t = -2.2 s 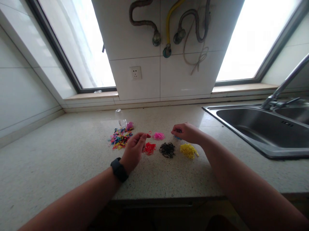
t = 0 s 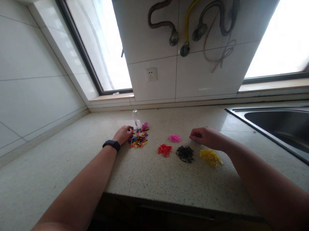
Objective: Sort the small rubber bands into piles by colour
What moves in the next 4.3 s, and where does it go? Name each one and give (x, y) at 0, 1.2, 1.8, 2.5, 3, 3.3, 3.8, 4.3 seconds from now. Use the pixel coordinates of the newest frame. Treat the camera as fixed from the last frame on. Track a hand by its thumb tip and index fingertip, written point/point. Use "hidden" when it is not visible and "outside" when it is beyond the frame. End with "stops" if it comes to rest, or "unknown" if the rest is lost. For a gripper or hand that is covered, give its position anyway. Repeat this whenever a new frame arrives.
small blue rubber band: hidden hidden (176, 143) (177, 142) (205, 119) (201, 121) (201, 131) hidden
left hand: (133, 130)/(134, 129) (147, 124)/(147, 126) (173, 143)/(173, 144) (173, 144)/(172, 145) stops
right hand: (191, 137)/(192, 140) (188, 138)/(190, 141) (178, 145)/(177, 143) (180, 142)/(182, 142) (206, 121)/(206, 124) (204, 123)/(204, 126) (204, 131)/(206, 134) (203, 138)/(212, 143)

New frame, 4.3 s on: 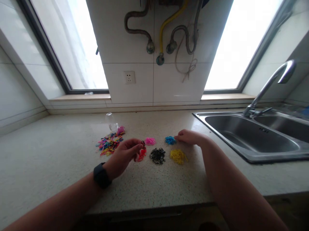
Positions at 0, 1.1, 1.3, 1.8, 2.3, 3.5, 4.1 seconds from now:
small black rubber band: (143, 144) (153, 155) hidden hidden hidden hidden hidden
left hand: (143, 145)/(142, 146) (151, 160)/(154, 157) (151, 161)/(156, 156) (128, 136)/(132, 135) (110, 131)/(114, 130) (119, 138)/(119, 139) (117, 132)/(118, 134)

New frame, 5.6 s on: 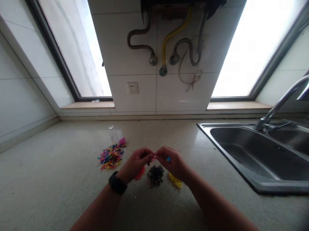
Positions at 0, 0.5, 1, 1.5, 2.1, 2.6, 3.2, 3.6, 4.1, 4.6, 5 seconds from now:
small red rubber band: (154, 156) (156, 157) (162, 156) (155, 160) hidden hidden hidden hidden hidden hidden hidden
small yellow rubber band: hidden hidden hidden hidden hidden hidden (156, 153) (164, 154) (173, 155) (175, 156) (178, 170)
small yellow rubber band: hidden hidden (152, 155) (141, 147) (139, 144) (144, 149) (150, 154) (150, 155) stops
left hand: (154, 156)/(154, 157) (154, 158)/(154, 156) (151, 156)/(151, 154) (141, 147)/(140, 145) (139, 145)/(138, 143) (152, 153)/(151, 152) (150, 153)/(150, 153) (149, 153)/(149, 152) (149, 154)/(148, 153) (149, 153)/(148, 153) (151, 155)/(150, 155)
right hand: (156, 159)/(155, 158) (159, 158)/(160, 157) (164, 154)/(165, 152) (156, 159)/(157, 157) (142, 168)/(142, 168) (152, 156)/(154, 157) (158, 154)/(161, 155) (165, 152)/(168, 154) (175, 155)/(177, 155) (176, 159)/(178, 157) (179, 172)/(180, 171)

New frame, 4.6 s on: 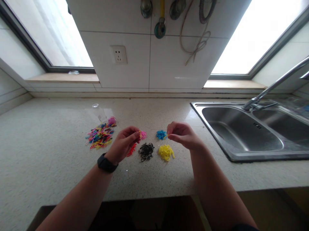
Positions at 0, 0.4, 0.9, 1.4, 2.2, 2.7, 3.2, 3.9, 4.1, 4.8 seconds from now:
small yellow rubber band: (167, 136) (168, 146) hidden hidden hidden hidden hidden hidden hidden hidden
small yellow rubber band: (141, 135) (143, 136) (140, 136) (157, 143) hidden hidden hidden hidden hidden hidden
left hand: (140, 134)/(138, 133) (142, 135)/(141, 135) (139, 138)/(137, 139) (155, 145)/(154, 143) (155, 152)/(158, 151) (153, 153)/(156, 152) (124, 133)/(127, 134) (86, 120)/(92, 120) (86, 120)/(91, 120) (91, 120)/(96, 120)
right hand: (167, 138)/(169, 137) (169, 148)/(170, 147) (168, 136)/(178, 139) (169, 132)/(178, 136) (171, 129)/(178, 134) (171, 128)/(176, 132) (141, 124)/(141, 121) (116, 126)/(114, 124) (115, 125)/(115, 125) (119, 124)/(120, 123)

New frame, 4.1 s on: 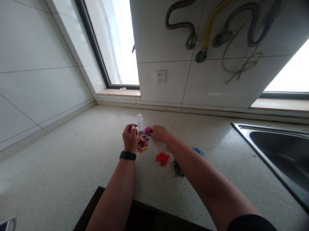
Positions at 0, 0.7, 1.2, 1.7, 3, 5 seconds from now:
small yellow rubber band: hidden (156, 134) (195, 143) (208, 151) hidden hidden
left hand: (135, 127)/(138, 127) (138, 127)/(141, 128) (147, 131)/(149, 131) (151, 133)/(152, 133) (152, 134)/(153, 134) (145, 134)/(144, 136)
right hand: (150, 134)/(150, 134) (157, 134)/(157, 134) (198, 145)/(196, 143) (211, 155)/(209, 152) (207, 161)/(210, 162) (217, 137)/(220, 143)

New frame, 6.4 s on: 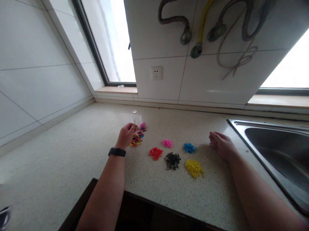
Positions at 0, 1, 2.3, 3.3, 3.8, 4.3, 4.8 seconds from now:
small yellow rubber band: hidden (164, 130) (184, 135) (188, 135) (192, 136) (195, 135) (206, 134)
small pink rubber band: hidden hidden (170, 132) (173, 140) hidden hidden hidden
left hand: (135, 125)/(137, 128) (161, 130)/(163, 134) (168, 132)/(169, 134) (172, 142)/(173, 142) (166, 145)/(166, 144) (158, 134)/(158, 136) (161, 136)/(160, 137)
right hand: (210, 132)/(211, 137) (204, 134)/(205, 140) (183, 138)/(184, 141) (188, 138)/(189, 140) (192, 138)/(192, 140) (194, 137)/(194, 139) (208, 136)/(199, 136)

